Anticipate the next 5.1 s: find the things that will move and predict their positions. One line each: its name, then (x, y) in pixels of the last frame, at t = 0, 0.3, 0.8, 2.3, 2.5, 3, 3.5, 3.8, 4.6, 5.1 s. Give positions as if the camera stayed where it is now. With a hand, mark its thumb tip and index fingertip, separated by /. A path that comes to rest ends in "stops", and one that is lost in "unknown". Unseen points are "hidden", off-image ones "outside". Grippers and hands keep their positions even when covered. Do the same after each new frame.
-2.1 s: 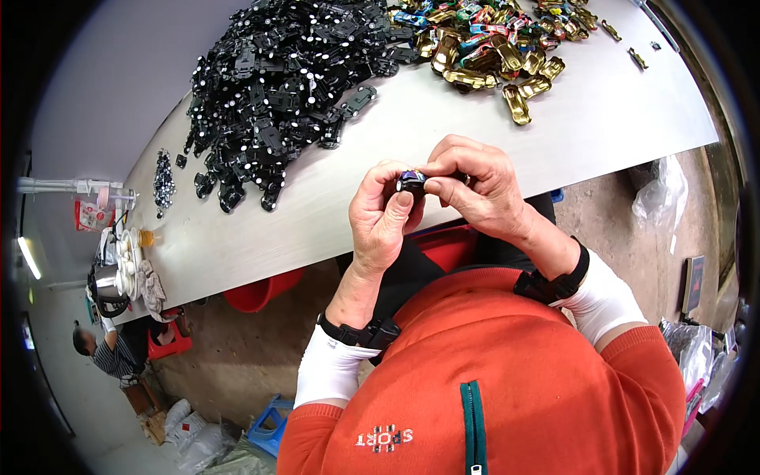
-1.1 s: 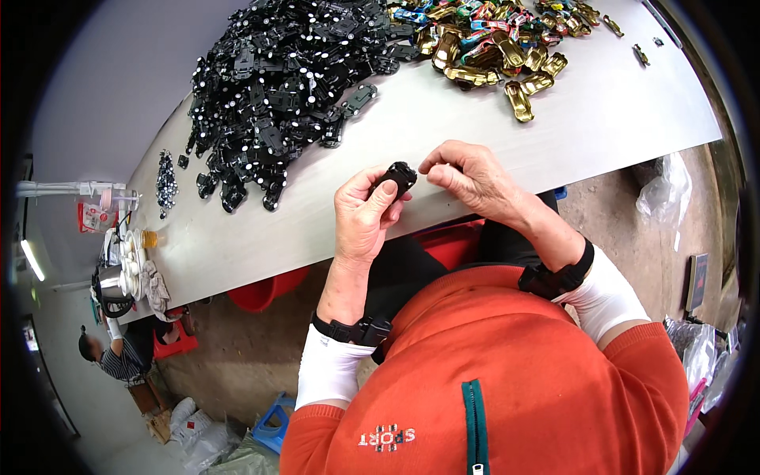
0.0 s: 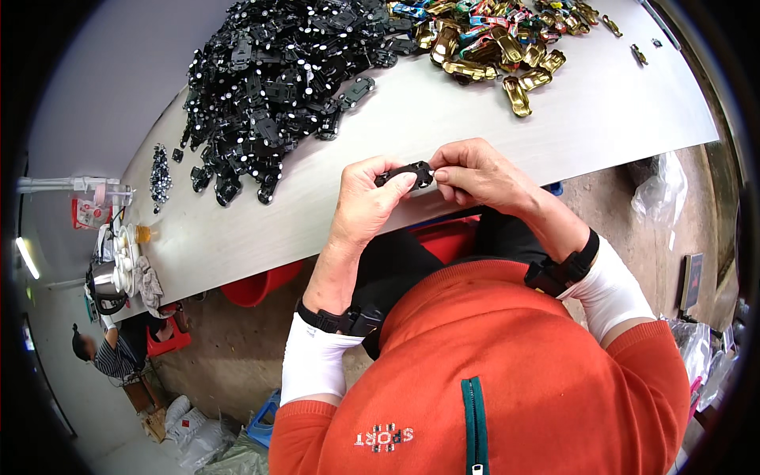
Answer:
purple and black toy car: (405, 177) (404, 175) (373, 151) (409, 192) (412, 191) hidden hidden hidden hidden hidden
green toy car shell with gold inside: (517, 97) (517, 97) (517, 97) (517, 97) (517, 97) (517, 97) (473, 114) (454, 120) (428, 136) (449, 132)
small black-handled screwdriver: hidden (455, 191) (430, 193) hidden hidden hidden hidden hidden hidden hidden
left hand: (412, 176)/(413, 172) (411, 171)/(408, 165) (373, 139)/(382, 135) (415, 194)/(414, 207) (421, 192)/(422, 204) (425, 210)/(428, 215) (434, 181)/(435, 160) (427, 118)/(429, 97) (416, 133)/(411, 133) (369, 92)/(366, 68)
right hand: (436, 176)/(429, 182) (431, 170)/(427, 176) (412, 176)/(407, 181) (433, 188)/(428, 195) (434, 182)/(425, 186) (545, 106)/(549, 102) (480, 113)/(479, 118) (461, 127)/(456, 132) (439, 148)/(426, 125) (451, 149)/(449, 130)

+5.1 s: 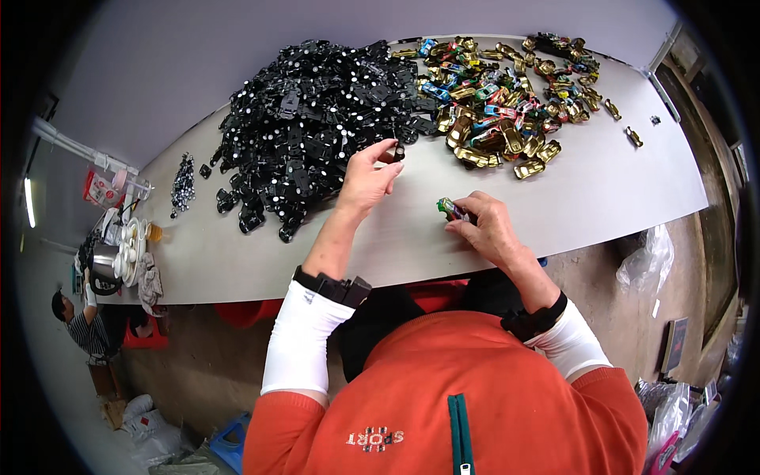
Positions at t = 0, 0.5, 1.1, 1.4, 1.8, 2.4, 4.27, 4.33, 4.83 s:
green toy car shell with gold inside: (452, 211) (438, 211) (427, 218) (422, 215) (417, 223) (395, 232) (405, 217) (405, 226) (421, 246)
black toy car chassis: (389, 153) (395, 207) (405, 216) (411, 214) (418, 229) (395, 233) (405, 221) (405, 229) (418, 249)
small black-handled screwdriver: hidden (466, 210) (456, 222) (454, 229) (446, 238) hidden hidden hidden hidden
left hand: (393, 164)/(394, 142) (387, 204)/(392, 178) (404, 220)/(404, 188) (414, 230)/(411, 197) (417, 237)/(417, 207) (391, 220)/(391, 217) (405, 212)/(410, 206) (408, 220)/(414, 213) (422, 247)/(427, 246)
right hand: (452, 225)/(453, 208) (439, 214)/(436, 207) (426, 226)/(431, 215) (425, 234)/(427, 202) (429, 238)/(419, 206) (439, 224)/(441, 215) (440, 232)/(434, 238) (451, 223)/(444, 233) (439, 246)/(436, 248)

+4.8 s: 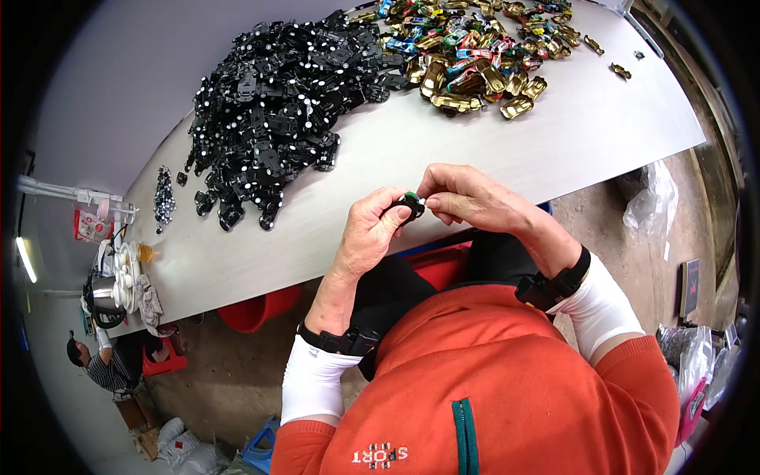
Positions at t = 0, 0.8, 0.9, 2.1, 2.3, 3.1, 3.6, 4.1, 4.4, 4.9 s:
blue, yellow and red toy car shell: hidden hidden hidden (444, 98) (430, 130) (424, 212) (431, 175) (408, 172) (415, 160) (407, 175)
black toy car chassis: hidden hidden hidden hidden hidden (325, 153) (338, 156) (340, 173) stops
small black-handled screwdriver: hidden hidden hidden hidden hidden hidden hidden (449, 188) (446, 163) (434, 178)
left hand: (410, 206)/(416, 204) (412, 202)/(420, 203) (413, 203)/(421, 203) (386, 240)/(390, 225) (397, 169)/(397, 157) (419, 181)/(420, 185) (340, 173)/(326, 163) (388, 193)/(370, 167) (364, 189)/(359, 168) (374, 193)/(368, 170)
right hand: (429, 201)/(425, 204) (428, 199)/(431, 203) (429, 198)/(431, 201) (462, 107)/(461, 106) (449, 121)/(452, 129) (445, 194)/(422, 192) (447, 185)/(429, 161) (419, 177)/(405, 172) (421, 175)/(409, 160) (414, 191)/(406, 168)

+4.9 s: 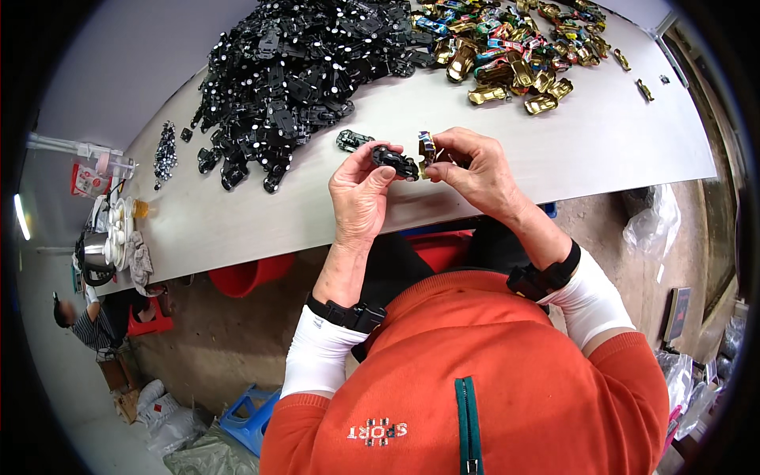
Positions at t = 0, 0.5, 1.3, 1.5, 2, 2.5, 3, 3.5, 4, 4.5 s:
blue, yellow and red toy car shell: (425, 153) (418, 156) (420, 167) (422, 166) (415, 172) (405, 178) (404, 176) (406, 158) (411, 185) (415, 190)
black toy car chassis: (395, 163) (403, 164) (419, 173) (421, 172) (415, 175) (404, 180) (404, 178) (405, 160) (410, 188) (414, 193)
left hand: (391, 166)/(386, 142) (406, 175)/(395, 143) (425, 181)/(412, 150) (429, 178)/(420, 148) (416, 170)/(409, 162) (406, 175)/(405, 168) (407, 173)/(403, 165) (406, 153)/(404, 149) (413, 189)/(423, 179) (417, 194)/(426, 184)
right hand: (431, 170)/(426, 145) (427, 180)/(415, 136) (436, 189)/(413, 147) (434, 190)/(413, 144) (434, 176)/(429, 168) (441, 181)/(423, 176) (437, 180)/(425, 180) (436, 170)/(427, 169) (444, 182)/(431, 183) (440, 190)/(438, 193)

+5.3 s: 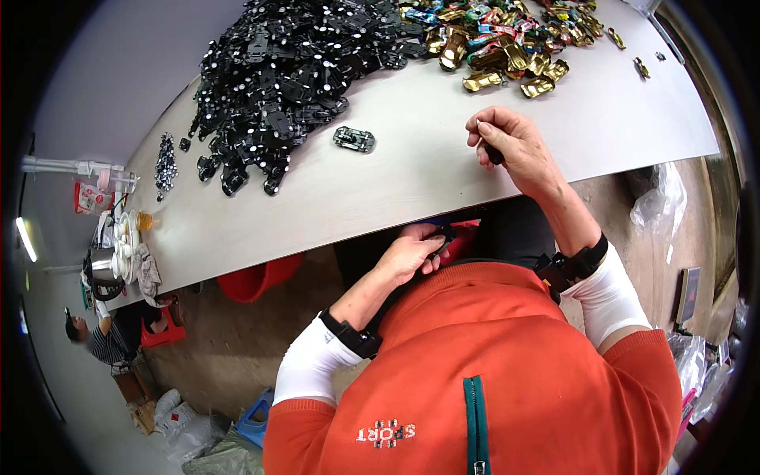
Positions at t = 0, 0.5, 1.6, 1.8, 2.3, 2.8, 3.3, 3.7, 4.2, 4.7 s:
black toy car chassis: (354, 139) (352, 142) (388, 166) (382, 167) (380, 166) (387, 178) (374, 157) (367, 163) (375, 168) (388, 170)
gold and black toy car shell: (483, 82) (483, 82) (456, 119) (455, 120) (451, 113) (419, 161) (404, 142) (416, 136) (406, 154) (389, 163)
small black-handled screwdriver: (492, 150) hidden hidden hidden hidden hidden (442, 165) (438, 133) (430, 151) hidden
left hand: (444, 238)/(448, 236) (436, 249)/(437, 241) (366, 161)/(379, 145) (361, 163)/(375, 145) (358, 166)/(370, 142) (374, 157)/(399, 143) (373, 170)/(360, 136) (358, 169)/(352, 140) (374, 173)/(365, 142) (397, 178)/(384, 148)
right hand: (479, 125)/(469, 131) (366, 156)/(373, 132) (465, 109)/(461, 107) (465, 104)/(462, 96) (455, 123)/(460, 107) (433, 174)/(416, 155) (418, 137)/(412, 145) (419, 150)/(412, 134) (410, 167)/(404, 149) (408, 184)/(381, 148)

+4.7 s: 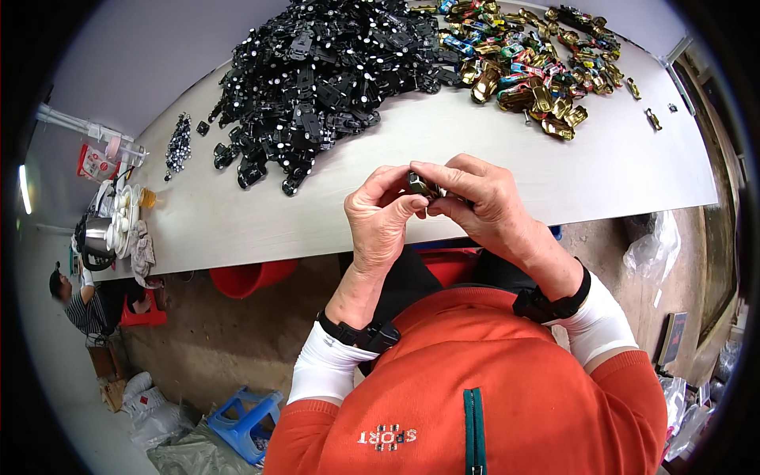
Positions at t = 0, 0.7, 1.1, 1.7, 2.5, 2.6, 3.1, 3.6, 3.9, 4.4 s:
black toy car chassis: (422, 190) (433, 188) (412, 190) (414, 184) (412, 187) (410, 184) (411, 186) (407, 183) (409, 183) (416, 170)
gold and black toy car shell: (423, 184) (434, 185) (414, 187) (417, 181) (413, 185) (411, 182) (412, 184) (409, 181) (411, 181) (418, 168)
left hand: (427, 198)/(416, 168) (425, 176)/(420, 171) (409, 185)/(412, 174) (408, 178)/(414, 171) (415, 181)/(411, 172) (413, 177)/(409, 169) (414, 180)/(411, 173) (413, 177)/(408, 170) (418, 174)/(412, 168) (408, 165)/(407, 159)
right hand: (434, 205)/(417, 168) (443, 202)/(439, 176) (476, 175)/(468, 191) (459, 187)/(448, 190) (447, 188)/(441, 191) (446, 186)/(439, 189) (445, 190)/(442, 194) (443, 188)/(436, 192) (440, 187)/(433, 191) (431, 182)/(431, 189)

